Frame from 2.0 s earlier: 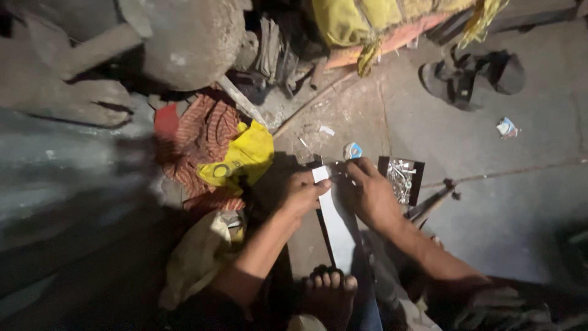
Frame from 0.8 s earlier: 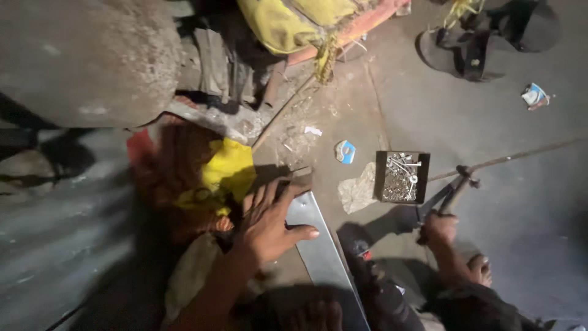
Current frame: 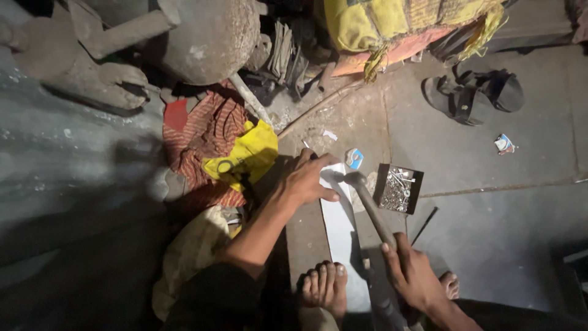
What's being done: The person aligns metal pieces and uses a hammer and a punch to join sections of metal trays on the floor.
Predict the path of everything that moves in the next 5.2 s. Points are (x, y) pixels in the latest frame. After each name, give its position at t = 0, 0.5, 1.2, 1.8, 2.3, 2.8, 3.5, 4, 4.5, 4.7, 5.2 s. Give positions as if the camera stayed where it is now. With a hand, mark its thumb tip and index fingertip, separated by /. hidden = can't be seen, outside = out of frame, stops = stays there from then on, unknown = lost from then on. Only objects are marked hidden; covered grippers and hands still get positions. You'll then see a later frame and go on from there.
long sheet metal tray: (344, 237) (343, 235) (343, 239) (343, 236) (337, 232) (431, 225) (342, 228) (339, 233) (335, 229) (332, 218) (332, 218)
ball-peen hammer: (377, 221) (368, 207) (370, 213) (397, 206) (376, 215) (356, 223) (356, 223) (356, 223) (356, 223) (356, 223) (342, 229)
thin steel punch: (424, 225) (424, 225) (424, 225) (424, 225) (424, 225) (424, 225) (424, 225) (424, 225) (420, 237) (423, 226) (291, 187)
left hand: (333, 201)/(336, 160) (333, 203)/(333, 157) (331, 203)/(330, 161) (336, 199)/(332, 158) (311, 151)/(308, 143) (408, 153)/(426, 180) (295, 168)/(295, 157) (308, 176)/(304, 168) (303, 217)/(297, 197) (371, 223)/(362, 205) (277, 157)/(286, 157)
right hand: (386, 248)/(394, 247) (377, 230)/(385, 229) (383, 245)/(389, 241) (392, 229)/(397, 225) (333, 226)/(348, 209) (474, 286)/(497, 249) (333, 246)/(353, 212) (332, 249)/(346, 220) (421, 223)/(431, 227) (426, 220)/(425, 222) (336, 234)/(343, 221)

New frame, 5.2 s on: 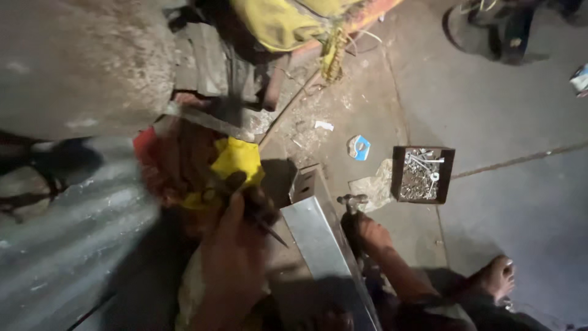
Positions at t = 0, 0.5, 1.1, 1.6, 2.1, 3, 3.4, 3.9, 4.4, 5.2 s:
long sheet metal tray: (326, 262) (339, 269) (341, 274) stops
ball-peen hammer: (358, 225) (391, 244) (380, 254) (349, 248) (452, 288) (394, 303) outside (402, 272) (449, 236) (370, 185)
thin steel punch: (265, 226) (284, 173) (249, 176) (214, 180) (275, 177) (320, 197) (326, 202) (323, 191) (327, 234) hidden
left hand: (237, 197)/(252, 189) (300, 191)/(284, 177) (275, 175)/(272, 167) (245, 176)/(222, 154) (297, 177)/(293, 171) (317, 193)/(326, 188) (318, 199)/(332, 191) (324, 195)/(334, 187) (302, 214)/(288, 198) (264, 225)/(251, 205)
right hand: (354, 227)/(361, 210) (375, 230)/(385, 230) (372, 262)/(383, 229) (358, 253)/(362, 218) (459, 291)/(434, 284) outside/(429, 318) outside (421, 313)/(433, 297) (404, 277)/(415, 236) (424, 194)/(424, 195)

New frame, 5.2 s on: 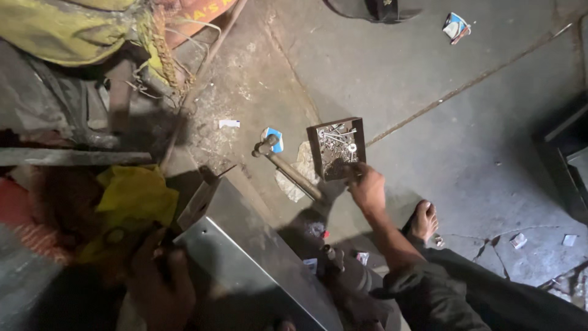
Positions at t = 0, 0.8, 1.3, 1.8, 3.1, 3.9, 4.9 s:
long sheet metal tray: (257, 267) (257, 267) (257, 267) (284, 268) (286, 276) (270, 262) (266, 278)
left hand: (179, 251)/(158, 234) (187, 243)/(167, 226) (262, 309)/(267, 298) (195, 248)/(191, 237) (247, 228)/(261, 219) (236, 214)/(242, 201) (251, 239)/(221, 196)
right hand: (343, 166)/(345, 166) (355, 154)/(361, 152) (298, 267)/(288, 267) (260, 280)/(282, 200) (276, 328)/(299, 232) (256, 289)/(282, 218) (281, 169)/(285, 162)

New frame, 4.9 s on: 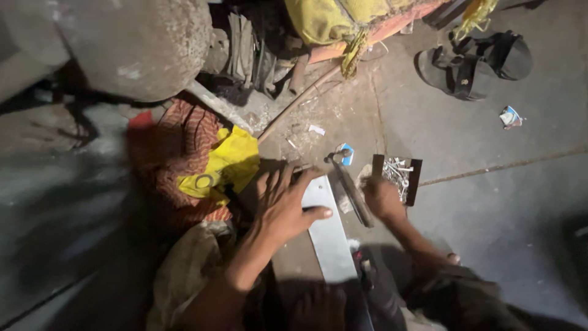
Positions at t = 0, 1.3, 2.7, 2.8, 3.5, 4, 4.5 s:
ball-peen hammer: (353, 191) (359, 210) (372, 195) (365, 200) (368, 224) (377, 191) (356, 206)
left hand: (331, 213)/(322, 171) (319, 206)/(298, 141) (324, 189)/(317, 163) (321, 176)/(311, 159) (329, 206)/(319, 166) (322, 206)/(310, 170) (307, 213)/(297, 182)
right hand: (354, 177)/(357, 174) (372, 243)/(380, 236) (369, 214)/(376, 228) (361, 213)/(367, 224) (377, 256)/(382, 247) (372, 218)/(380, 223) (341, 237)/(349, 209)

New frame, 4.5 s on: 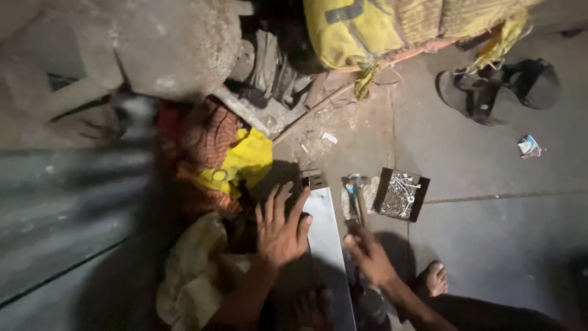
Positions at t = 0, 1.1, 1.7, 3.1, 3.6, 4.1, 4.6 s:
long sheet metal tray: (329, 257) (310, 186) (282, 229) (286, 258) stops
ball-peen hammer: (360, 216) hidden (363, 218) (363, 218) (363, 218) (360, 213) (373, 207)
left hand: (310, 218)/(305, 189) (175, 126)/(238, 95) (301, 226)/(265, 178) (305, 228)/(266, 193) (302, 240)/(257, 203) (331, 264)/(320, 244) (361, 263)/(355, 244)
right hand: (341, 243)/(353, 218) (380, 256)/(379, 203) (278, 266)/(282, 254) (291, 254)/(305, 255) (365, 198)/(372, 200) (345, 216)/(358, 209) (365, 222)/(373, 216)

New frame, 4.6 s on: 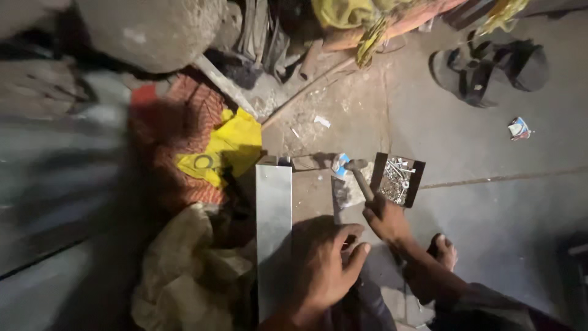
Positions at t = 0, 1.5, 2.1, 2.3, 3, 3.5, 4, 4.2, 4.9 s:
ball-peen hammer: (367, 193) (418, 229) (358, 258) (359, 260) (357, 246) outside (340, 254) (343, 254) (388, 215)
thin steel punch: (335, 200) (265, 180) (241, 137) (237, 135) (278, 152) (295, 155) (289, 148) (284, 150) hidden
left hand: (364, 247)/(356, 227) (284, 208)/(284, 200) (247, 157)/(242, 148) (245, 155)/(242, 148) (268, 164)/(266, 155) (274, 179)/(287, 169) (276, 169)/(285, 164) (274, 171)/(282, 165) (299, 210)/(296, 187)
right hand: (361, 208)/(369, 202) (411, 246)/(403, 240) (358, 273)/(366, 276) (358, 274)/(365, 277) (378, 276)/(375, 257) (354, 289)/(366, 262) (364, 263)/(374, 245) (363, 265)/(370, 256) (359, 238)/(371, 207)

